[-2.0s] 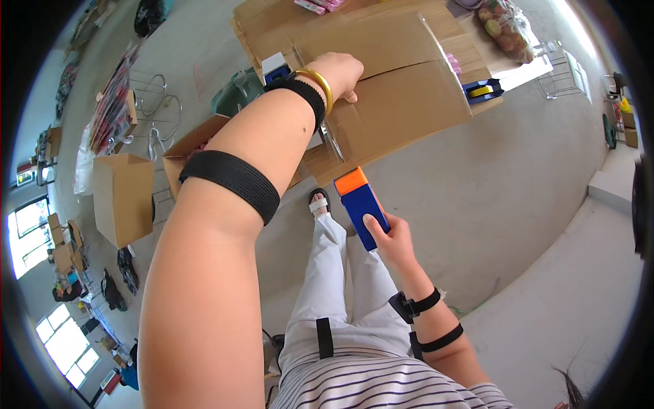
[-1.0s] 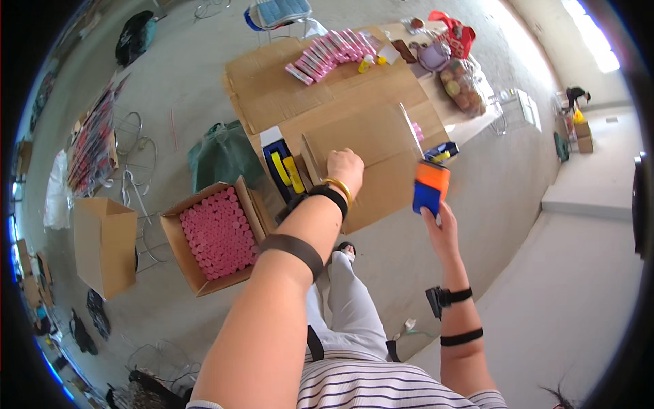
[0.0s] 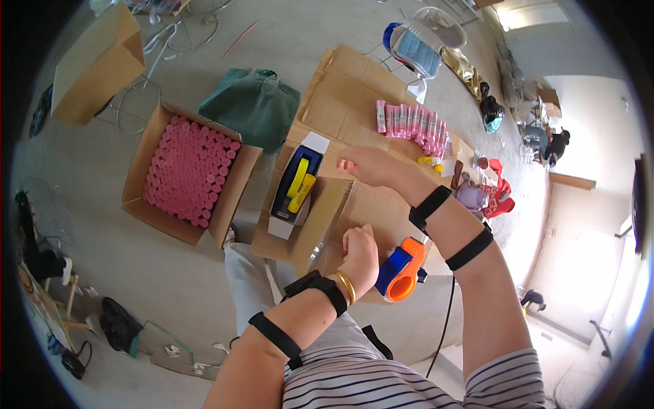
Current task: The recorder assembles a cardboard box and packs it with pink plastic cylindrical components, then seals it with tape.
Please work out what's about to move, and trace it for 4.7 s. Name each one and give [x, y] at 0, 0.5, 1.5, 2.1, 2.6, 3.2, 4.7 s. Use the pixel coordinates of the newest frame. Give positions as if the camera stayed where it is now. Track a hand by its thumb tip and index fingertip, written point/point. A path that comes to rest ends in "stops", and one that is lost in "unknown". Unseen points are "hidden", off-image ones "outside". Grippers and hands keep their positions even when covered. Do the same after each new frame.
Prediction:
left hand: [352, 257]/[354, 249] [347, 258]/[355, 251] [370, 280]/[374, 255] [392, 261]/[394, 234] stops
right hand: [348, 168]/[342, 169] [360, 178]/[350, 172] [359, 185]/[360, 170] [381, 223]/[389, 218] [383, 213]/[393, 210] [348, 189]/[343, 190] [343, 181]/[343, 178]

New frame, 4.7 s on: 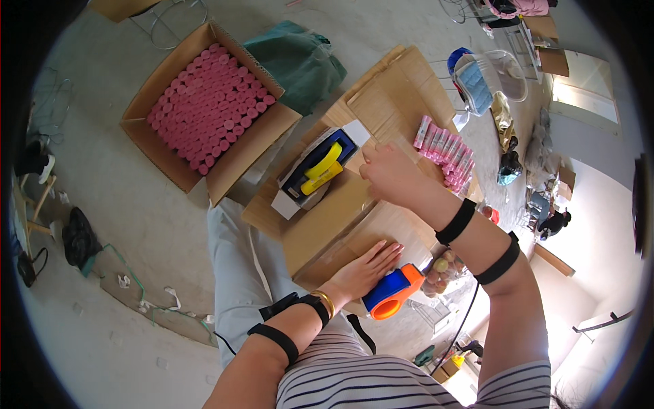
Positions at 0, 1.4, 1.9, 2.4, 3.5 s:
left hand: [383, 275]/[399, 254] [383, 276]/[397, 257] [382, 277]/[387, 269] stops
right hand: [371, 183]/[372, 180] [329, 238]/[331, 233] [309, 257]/[313, 251] [310, 257]/[310, 253] [301, 271]/[301, 263]

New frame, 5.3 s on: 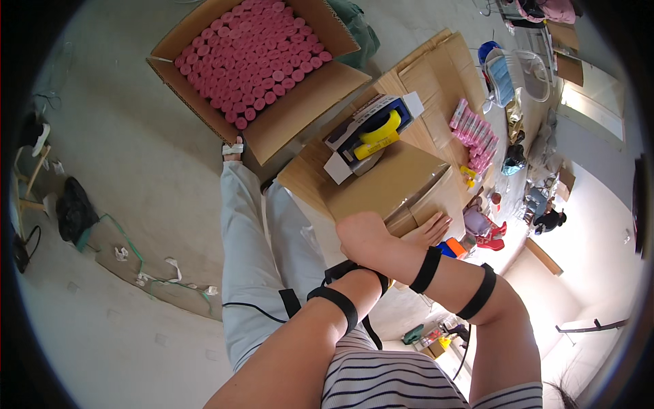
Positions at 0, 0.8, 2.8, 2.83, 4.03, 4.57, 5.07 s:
left hand: [334, 182]/[349, 158] [430, 248]/[447, 230] [424, 263]/[432, 248] [424, 262]/[433, 247] [432, 261]/[450, 235] [408, 216]/[404, 182] [398, 205]/[400, 177]
right hand: [354, 244]/[354, 240] [453, 160]/[454, 153] [428, 218]/[424, 201] [430, 217]/[425, 198] [452, 165]/[448, 155] [428, 159]/[420, 161] [422, 150]/[415, 158]

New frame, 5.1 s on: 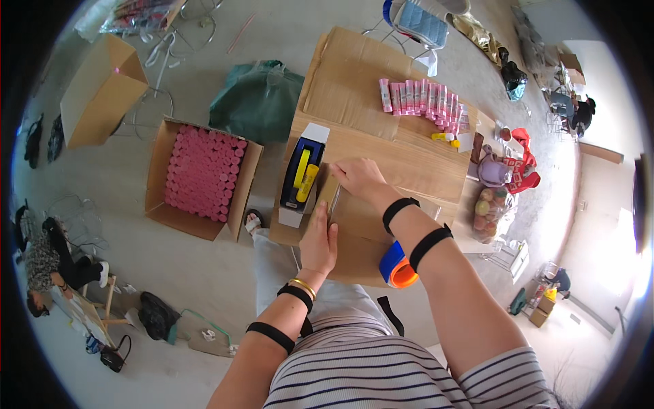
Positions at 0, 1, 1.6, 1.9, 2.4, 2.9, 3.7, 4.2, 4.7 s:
blue and orange handheld tape dispenser: [399, 266] [394, 288] [418, 309] [418, 284] [407, 258] [395, 249] [403, 250] [419, 268] [417, 262]
left hand: [333, 225]/[323, 202] [309, 282]/[307, 256] [381, 285]/[379, 284] [321, 257]/[324, 259] [296, 214]/[296, 218] [293, 207]/[296, 211] [299, 226]/[303, 228] [307, 225]/[308, 227] [314, 217]/[313, 220]
right hand: [332, 166]/[338, 173] [380, 316]/[385, 298] [427, 326]/[424, 301] [429, 294]/[422, 273] [420, 268]/[415, 252] [409, 257]/[406, 244] [416, 261]/[417, 250] [435, 279]/[435, 265] [433, 272]/[435, 260]

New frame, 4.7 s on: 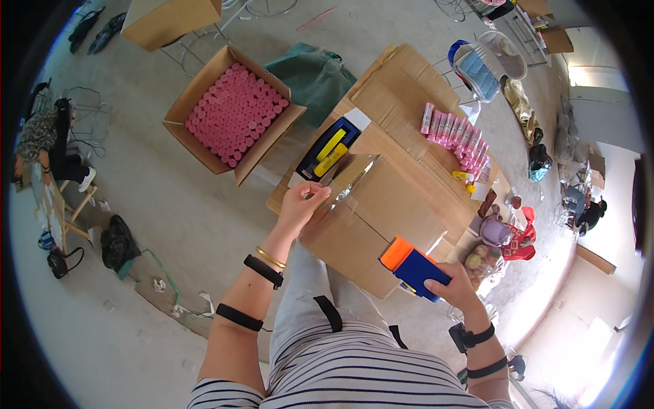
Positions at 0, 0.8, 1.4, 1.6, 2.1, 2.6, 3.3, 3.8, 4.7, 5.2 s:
blue and orange handheld tape dispenser: [414, 268] [411, 267] [409, 267] [407, 268] [397, 264] [389, 258] [397, 268] [417, 285] [420, 284] [416, 279]
left hand: [327, 190]/[324, 194] [331, 190]/[324, 199] [324, 191]/[314, 189] [322, 183]/[326, 178] [389, 190]/[397, 174] [362, 219]/[391, 172] unknown
right hand: [425, 284]/[428, 276] [423, 284]/[425, 277] [420, 282]/[422, 276] [418, 284]/[419, 277] [408, 277]/[408, 268] [398, 270]/[397, 265] [406, 280]/[402, 269] [427, 298]/[423, 286] [428, 296]/[423, 284] [424, 290]/[420, 278]

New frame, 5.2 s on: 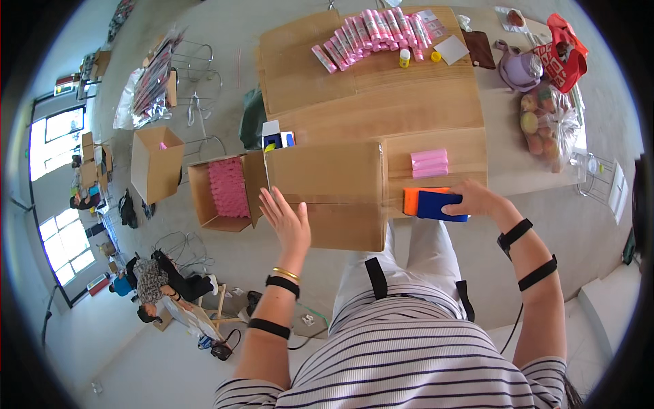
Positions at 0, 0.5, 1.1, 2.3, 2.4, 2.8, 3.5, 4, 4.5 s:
blue and orange handheld tape dispenser: [434, 204] [435, 203] [414, 201] [476, 229] [478, 233] [481, 235] [447, 225] [433, 228] [461, 247]
left hand: [305, 204]/[272, 188] [335, 195]/[301, 182] [386, 195]/[366, 169] [391, 205]/[384, 170] [387, 219]/[386, 183] [405, 238]/[404, 205] [299, 187]/[272, 174] [262, 177]/[271, 178] [391, 156]/[390, 128]
right hand: [446, 212]/[448, 197] [446, 210]/[448, 197] [418, 211]/[433, 202] [480, 236]/[488, 240] [482, 241]/[489, 244] [485, 244]/[492, 247] [453, 235]/[465, 234] [438, 238]/[450, 238] [465, 258]/[470, 259]

